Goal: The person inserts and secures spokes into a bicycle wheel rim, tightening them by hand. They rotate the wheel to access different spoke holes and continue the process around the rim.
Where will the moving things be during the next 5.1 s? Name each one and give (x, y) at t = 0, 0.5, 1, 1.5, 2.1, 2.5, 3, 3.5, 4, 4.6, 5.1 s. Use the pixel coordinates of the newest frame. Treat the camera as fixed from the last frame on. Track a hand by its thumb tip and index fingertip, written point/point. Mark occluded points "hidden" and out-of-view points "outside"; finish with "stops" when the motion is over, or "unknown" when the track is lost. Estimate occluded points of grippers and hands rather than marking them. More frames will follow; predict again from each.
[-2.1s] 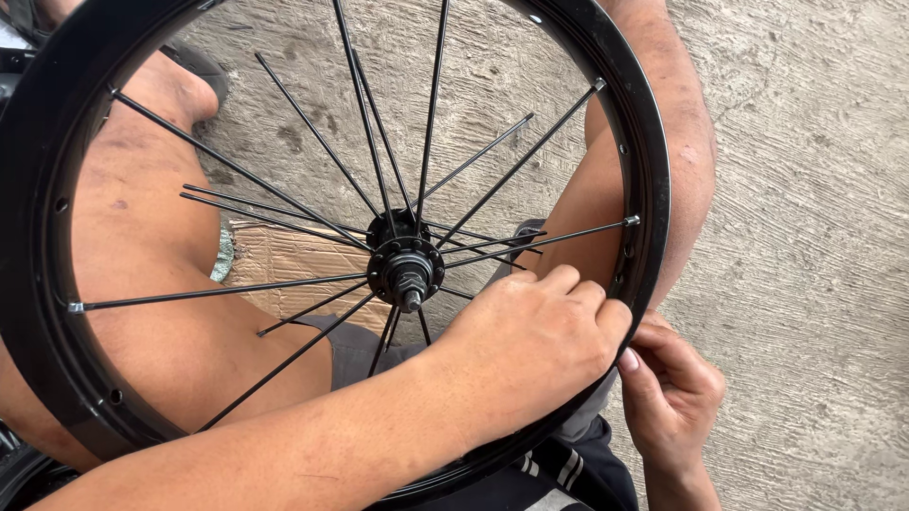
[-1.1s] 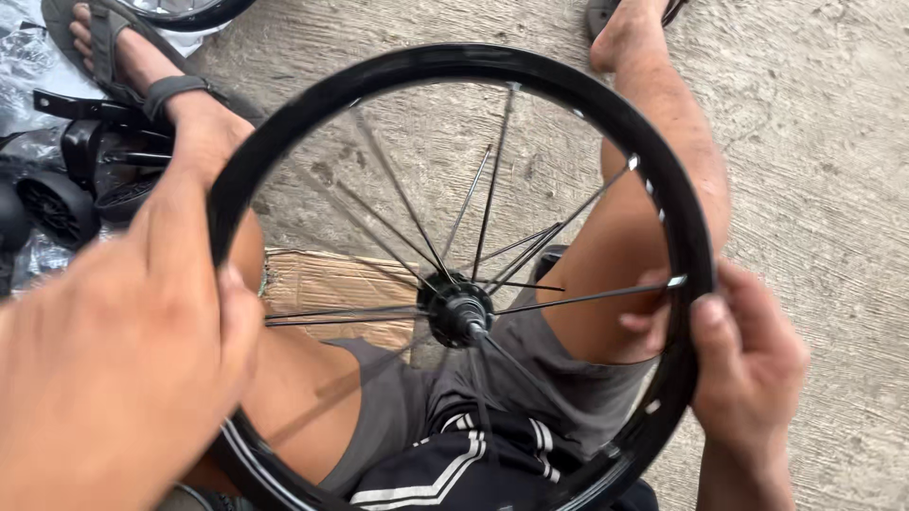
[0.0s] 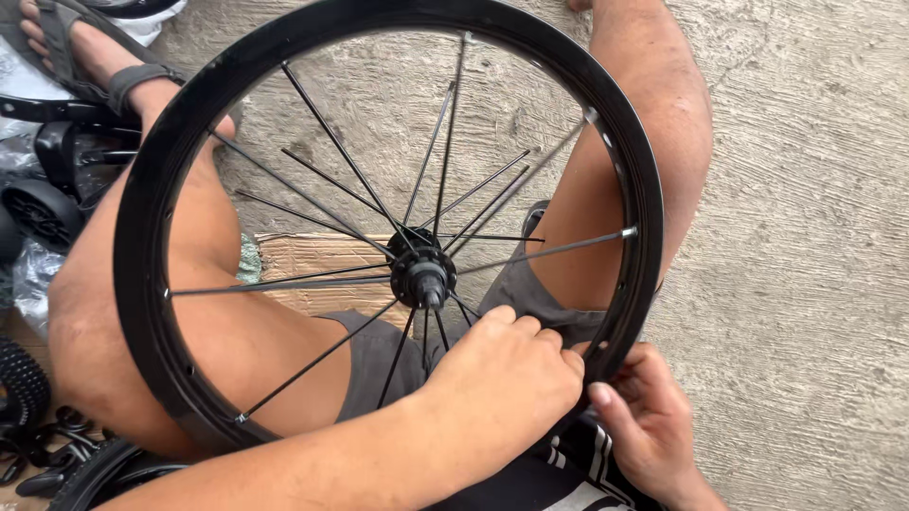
black spoked bicycle wheel: (422, 273) (415, 240) (409, 241) stops
left hand: (548, 388)/(546, 377) (609, 361)/(600, 342) (579, 354)/(565, 334) (571, 351)/(561, 331) (580, 342)/(572, 316) (568, 340)/(561, 327) (577, 336)/(566, 316) (564, 341)/(551, 329) (563, 332)/(554, 325) (568, 334)/(555, 319) (570, 324)/(557, 317)
right hand: (597, 386)/(599, 358) (656, 347)/(646, 309) (606, 367)/(609, 337) (599, 352)/(606, 323) (591, 354)/(600, 324) (593, 348)/(605, 322) (594, 348)/(608, 319) (596, 350)/(603, 323) (595, 347)/(602, 321) (590, 346)/(601, 318) (588, 340)/(602, 315)

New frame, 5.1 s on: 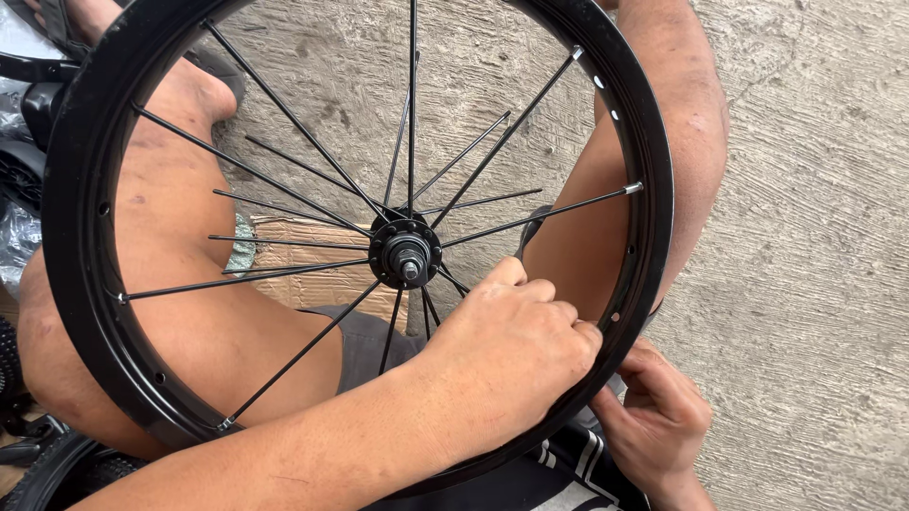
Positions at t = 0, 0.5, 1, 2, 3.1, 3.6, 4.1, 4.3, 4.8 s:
left hand: (570, 363)/(557, 353) (583, 318)/(572, 305) (583, 315)/(580, 306) (590, 318)/(587, 310) (593, 315)/(591, 307) (601, 322)/(599, 314) (601, 322)/(595, 314) (599, 316)/(589, 308) (597, 314)/(585, 308)
right hand: (585, 372)/(602, 346) (646, 338)/(654, 331) (612, 311)/(632, 299) (615, 305)/(634, 296) (613, 321)/(631, 296) stops

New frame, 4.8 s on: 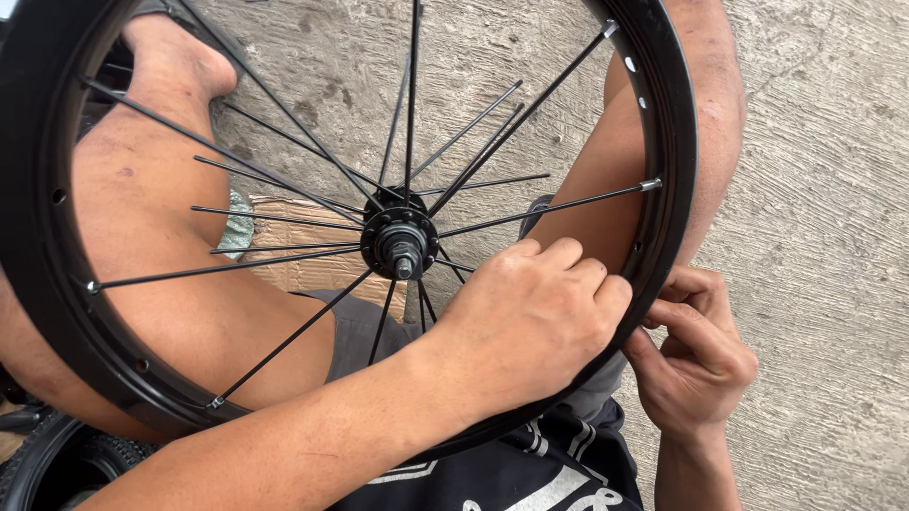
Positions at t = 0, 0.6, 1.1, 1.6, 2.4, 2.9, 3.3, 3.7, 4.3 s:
black spoked bicycle wheel: (399, 238) (393, 239) (397, 240) (405, 235) (418, 229) (427, 224) (434, 222) (430, 231) (407, 243)
left hand: (597, 314)/(585, 308) (597, 319)/(590, 314) (602, 317)/(594, 307) (604, 316)/(596, 300) (606, 327)/(591, 318) (604, 318)/(597, 306) (617, 297)/(600, 292) (618, 318)/(594, 310) (602, 332)/(586, 327)
right hand: (613, 320)/(634, 296) (612, 313)/(629, 292) (612, 317)/(629, 298) (619, 311)/(636, 291) (625, 306)/(639, 285) (640, 297)/(651, 285) (644, 297)/(654, 286) (637, 306)/(647, 294) (622, 319)/(636, 294)

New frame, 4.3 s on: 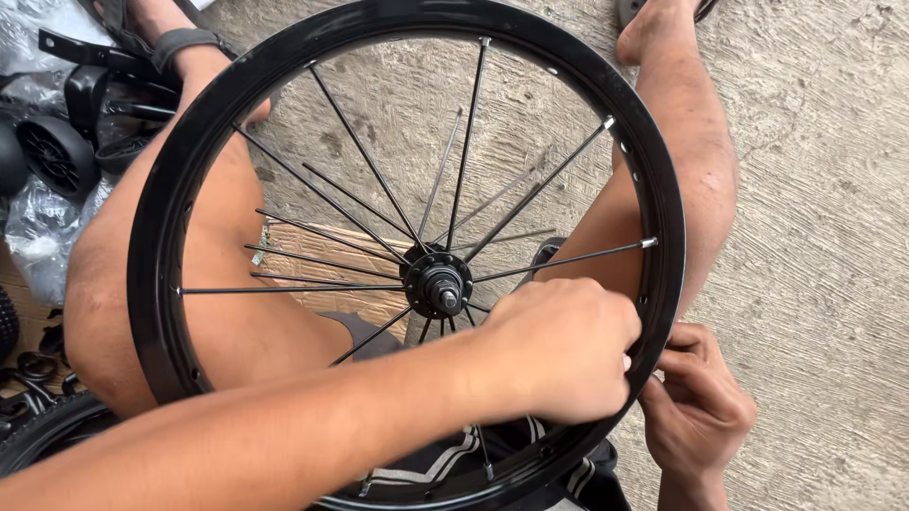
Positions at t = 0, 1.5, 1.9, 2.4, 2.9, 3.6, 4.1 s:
black spoked bicycle wheel: (436, 281) (443, 268) (443, 270) (443, 269) (453, 262) (437, 273) (458, 262)
left hand: (615, 374)/(599, 369) (237, 139)/(199, 79) (249, 133)/(203, 77) (295, 81)/(305, 13) (308, 78)/outside (576, 355)/(576, 340) (623, 361)/(617, 346)
right hand: (627, 363)/(640, 341) (637, 339)/(650, 318) (641, 343)/(648, 327) (635, 344)/(646, 321) (632, 344)/(644, 321) (634, 361)/(641, 333) (646, 346)/(653, 329)

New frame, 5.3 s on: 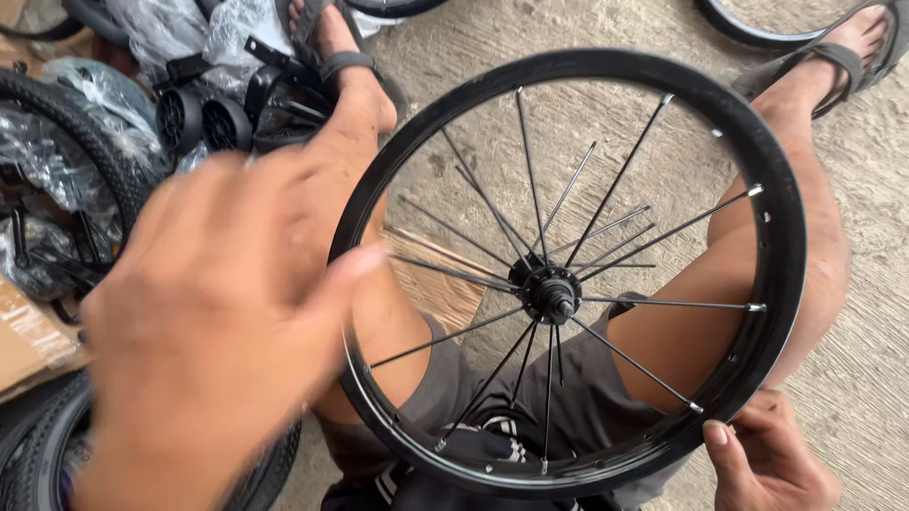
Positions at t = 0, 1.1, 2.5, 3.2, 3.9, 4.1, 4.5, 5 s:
left hand: (374, 252)/(326, 161) (488, 333)/(480, 262) (697, 428)/(684, 404) (696, 432)/(687, 408) (702, 434)/(687, 413) (682, 454)/(670, 425) (698, 428)/(686, 373) (370, 422)/(338, 384)

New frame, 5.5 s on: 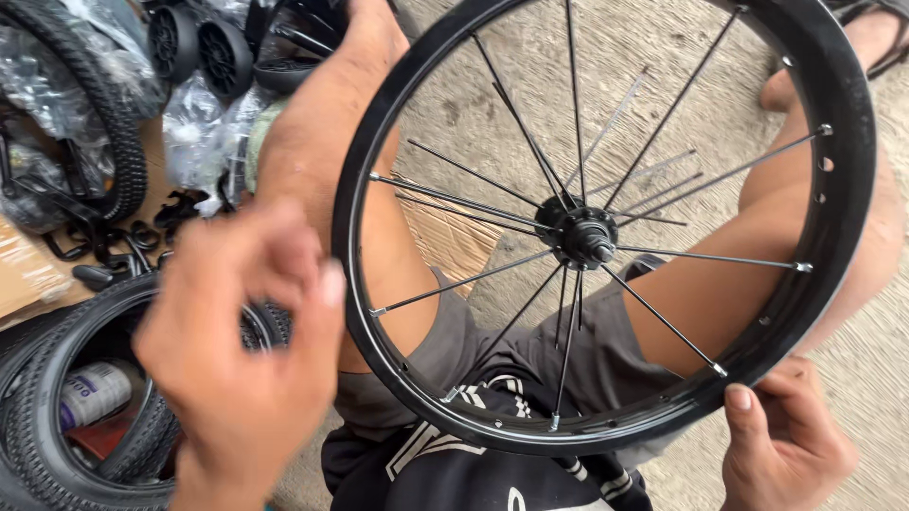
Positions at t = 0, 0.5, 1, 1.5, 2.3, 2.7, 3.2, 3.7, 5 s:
black spoked bicycle wheel: (582, 234) (576, 232) (570, 237) (572, 238) (573, 236) (573, 238) (526, 248) (542, 250) (535, 254)
left hand: (330, 255)/(295, 207) (407, 132)/(394, 57) (445, 66)/outside (457, 78)/outside (450, 81)/(435, 6) (455, 72)/(454, 9) (759, 417)/(762, 390) (700, 394)/(694, 382) unknown
right hand: (734, 385)/(740, 383) (731, 377)/(733, 378) (733, 379)/(734, 379) (729, 380)/(733, 380) (718, 381)/(723, 375) (720, 380)/(727, 377) (704, 398)/(722, 385) (702, 401)/(718, 386) (696, 424)/(730, 385)

